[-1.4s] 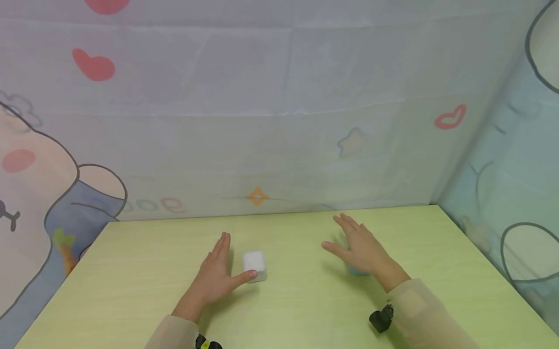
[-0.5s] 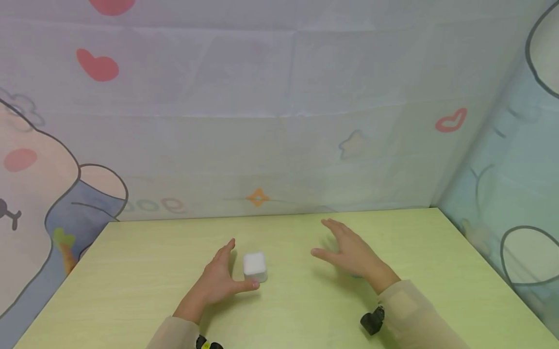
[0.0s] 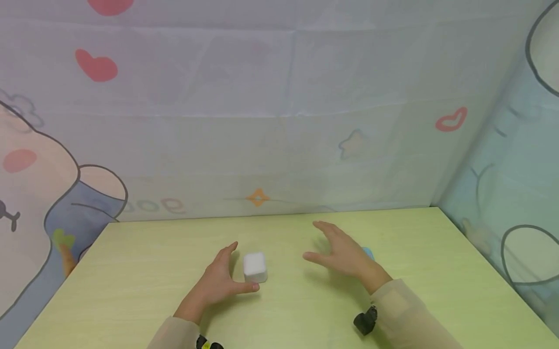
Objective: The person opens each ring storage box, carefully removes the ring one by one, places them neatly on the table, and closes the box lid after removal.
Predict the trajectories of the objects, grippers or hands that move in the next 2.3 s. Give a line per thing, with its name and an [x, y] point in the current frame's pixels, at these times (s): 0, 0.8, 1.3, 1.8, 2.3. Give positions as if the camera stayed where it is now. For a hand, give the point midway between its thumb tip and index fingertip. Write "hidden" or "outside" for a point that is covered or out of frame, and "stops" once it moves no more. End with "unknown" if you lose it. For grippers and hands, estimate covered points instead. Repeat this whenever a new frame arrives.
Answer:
right hand: [306, 234] [296, 237] [290, 239] [285, 242] [279, 244]

